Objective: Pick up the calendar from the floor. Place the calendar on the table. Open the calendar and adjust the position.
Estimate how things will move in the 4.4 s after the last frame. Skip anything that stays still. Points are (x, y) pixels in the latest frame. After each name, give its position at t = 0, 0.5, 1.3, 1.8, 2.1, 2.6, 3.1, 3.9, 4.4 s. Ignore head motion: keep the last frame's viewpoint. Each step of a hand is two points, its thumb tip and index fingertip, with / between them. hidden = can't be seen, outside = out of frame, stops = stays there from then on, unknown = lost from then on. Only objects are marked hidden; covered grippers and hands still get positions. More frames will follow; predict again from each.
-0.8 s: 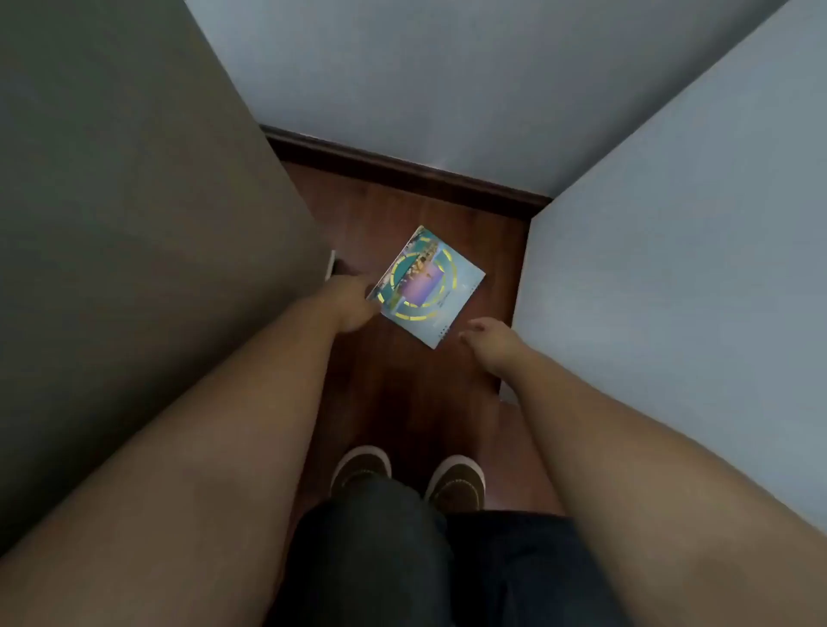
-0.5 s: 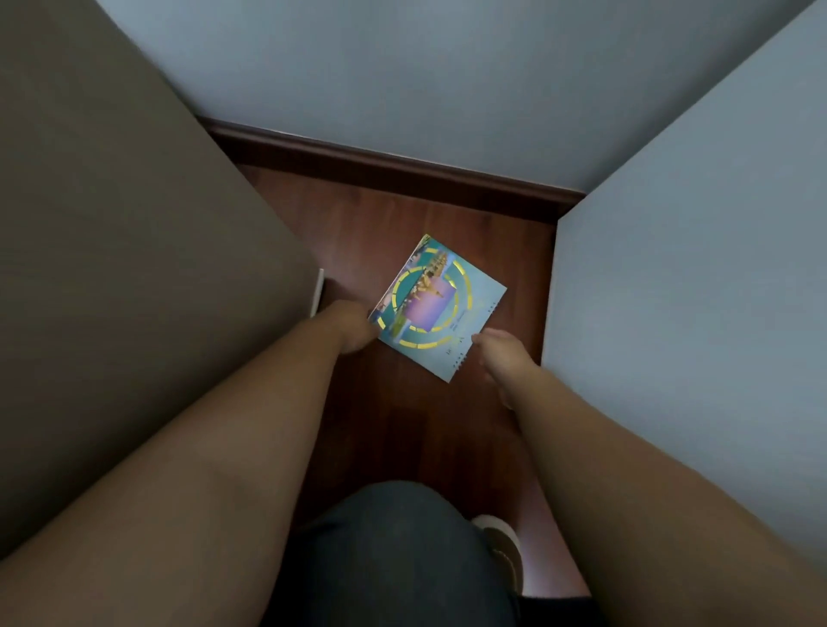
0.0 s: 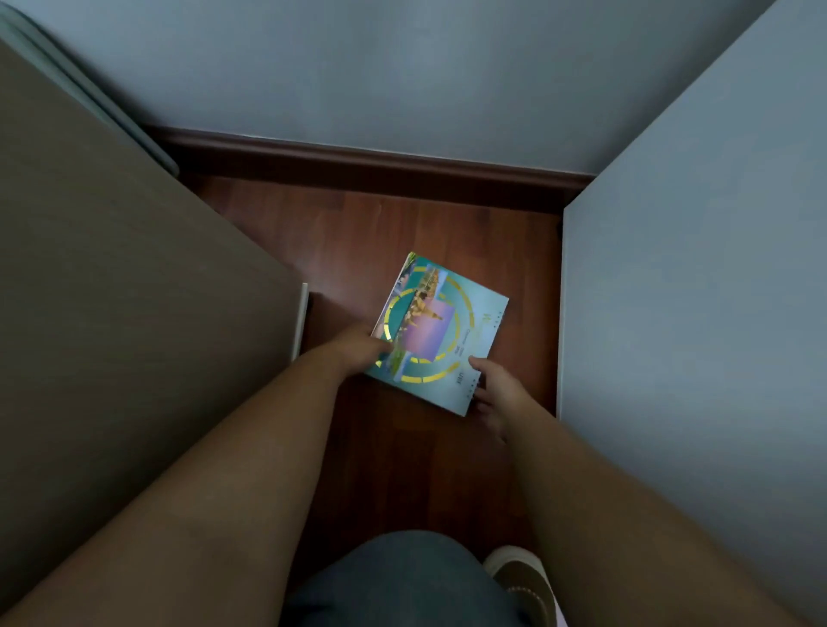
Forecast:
spiral-bound desk calendar: (437, 334) (501, 228) hidden hidden hidden hidden hidden hidden hidden
left hand: (390, 352)/(391, 344) (392, 374)/(359, 334) unknown
right hand: (465, 365)/(462, 368) (588, 319)/(583, 278) unknown

